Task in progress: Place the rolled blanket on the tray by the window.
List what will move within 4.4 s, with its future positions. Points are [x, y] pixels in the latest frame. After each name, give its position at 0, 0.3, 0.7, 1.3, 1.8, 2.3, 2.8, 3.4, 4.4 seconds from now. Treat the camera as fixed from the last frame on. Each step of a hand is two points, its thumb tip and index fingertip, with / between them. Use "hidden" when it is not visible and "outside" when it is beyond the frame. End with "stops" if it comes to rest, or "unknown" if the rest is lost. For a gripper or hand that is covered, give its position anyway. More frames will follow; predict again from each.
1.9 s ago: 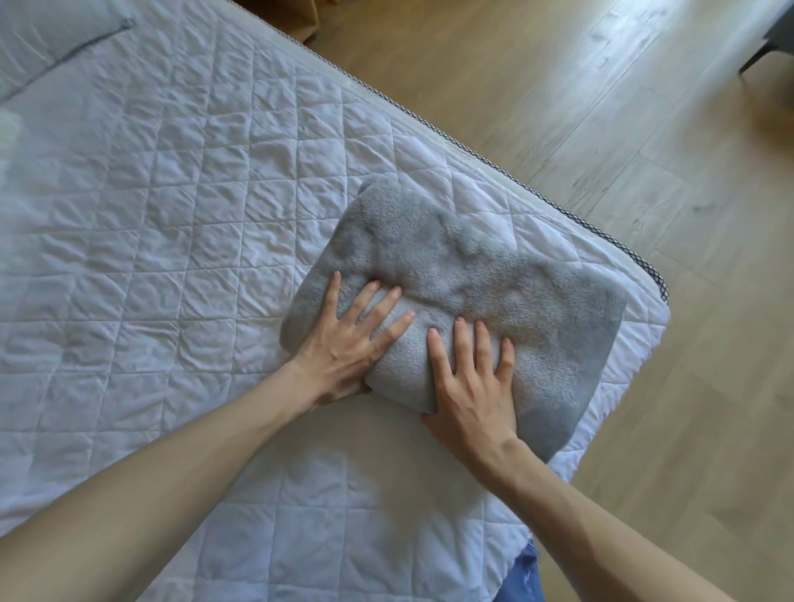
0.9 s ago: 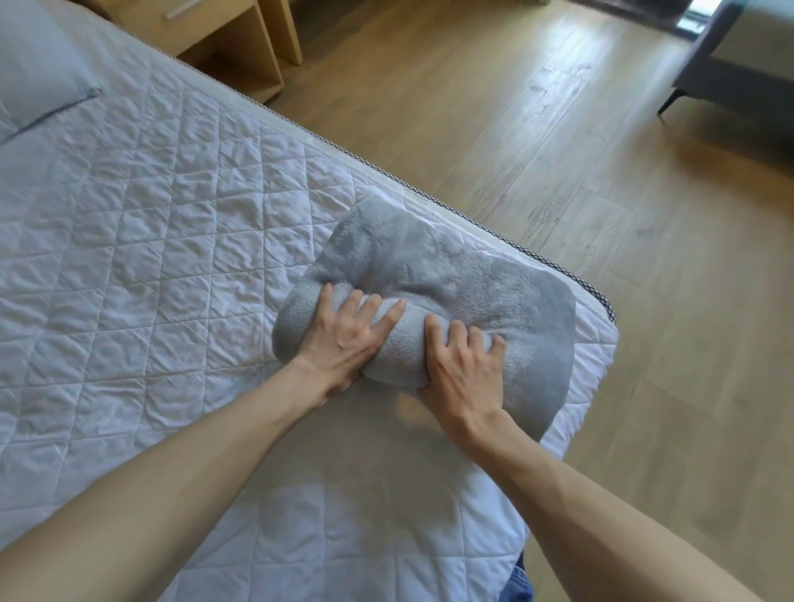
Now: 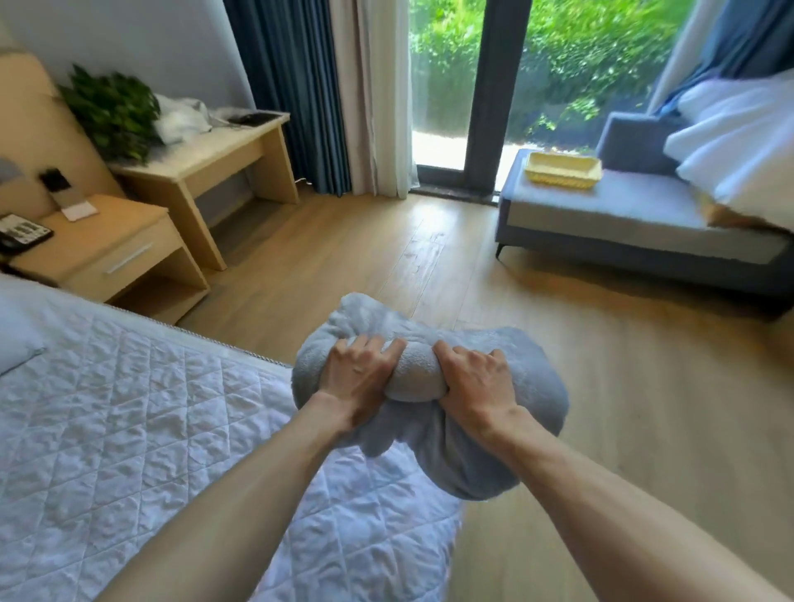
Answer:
grey fleece blanket: [428, 385] [606, 297] outside outside outside outside [760, 79] [719, 49] [657, 33]
left hand: [373, 385]/[390, 355] [543, 276]/[553, 252] outside outside outside [744, 70]/[773, 40] [708, 67]/[728, 46] [689, 34]/[697, 22] [632, 32]/[640, 18]
right hand: [446, 377]/[437, 358] [622, 279]/[626, 260] outside outside outside outside [788, 54]/[790, 43] [736, 32]/[737, 24] [671, 21]/[669, 14]

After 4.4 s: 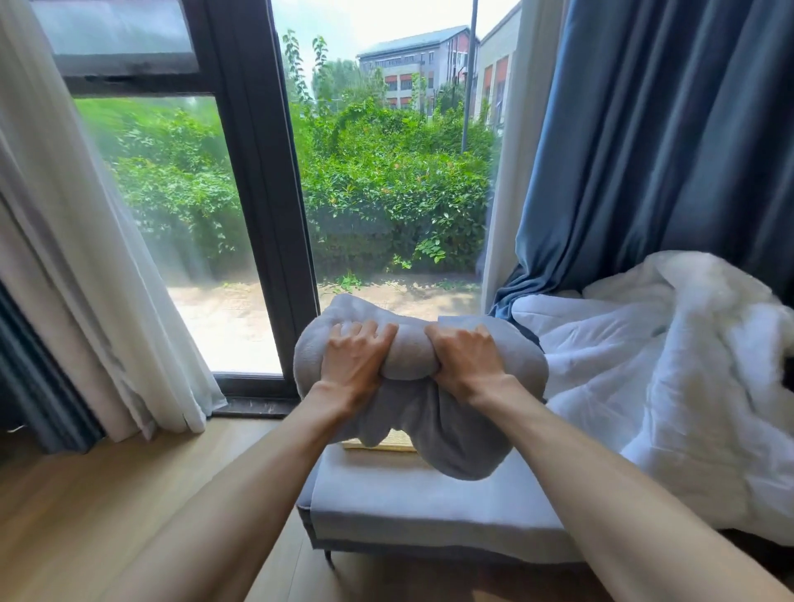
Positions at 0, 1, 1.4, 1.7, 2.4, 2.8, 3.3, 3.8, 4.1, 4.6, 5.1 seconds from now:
grey fleece blanket: [419, 377] [382, 288] [382, 297] [385, 314] [385, 358] [385, 378] [384, 388] [384, 396] [385, 408] [384, 416] [382, 419]
left hand: [371, 369]/[380, 341] [356, 283]/[361, 269] [361, 292]/[365, 280] [366, 314]/[369, 299] [370, 357]/[371, 348] [370, 387]/[370, 373] [371, 391]/[368, 383] [380, 366]/[379, 357] [380, 371]/[374, 372] [380, 380]/[369, 383] [376, 382]/[366, 387]
right hand: [438, 357]/[431, 341] [392, 279]/[386, 269] [391, 289]/[387, 281] [394, 310]/[391, 301] [392, 355]/[392, 354] [384, 392]/[391, 380] [389, 411]/[390, 390] [387, 380]/[393, 379] [391, 377]/[396, 378] [390, 382]/[399, 388] [390, 384]/[396, 387]

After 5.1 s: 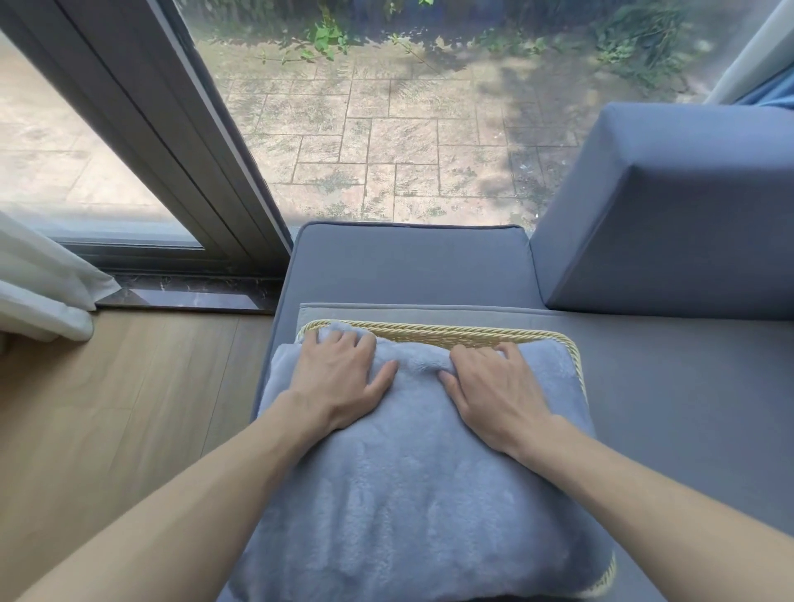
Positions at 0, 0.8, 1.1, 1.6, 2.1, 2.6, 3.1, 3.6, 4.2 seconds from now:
left hand: [393, 360]/[363, 362] [396, 413]/[387, 355] [401, 444]/[377, 370] [416, 462]/[395, 390] [412, 463]/[390, 398] [396, 417]/[374, 361] [358, 356]/[355, 314] [353, 362]/[348, 318] [352, 487]/[340, 419]
right hand: [443, 368]/[461, 378] [478, 383]/[490, 349] [469, 442]/[487, 385] [485, 471]/[499, 408] [471, 464]/[484, 409] [440, 423]/[438, 370] [374, 374]/[376, 330] [374, 388]/[378, 342] [366, 498]/[376, 430]

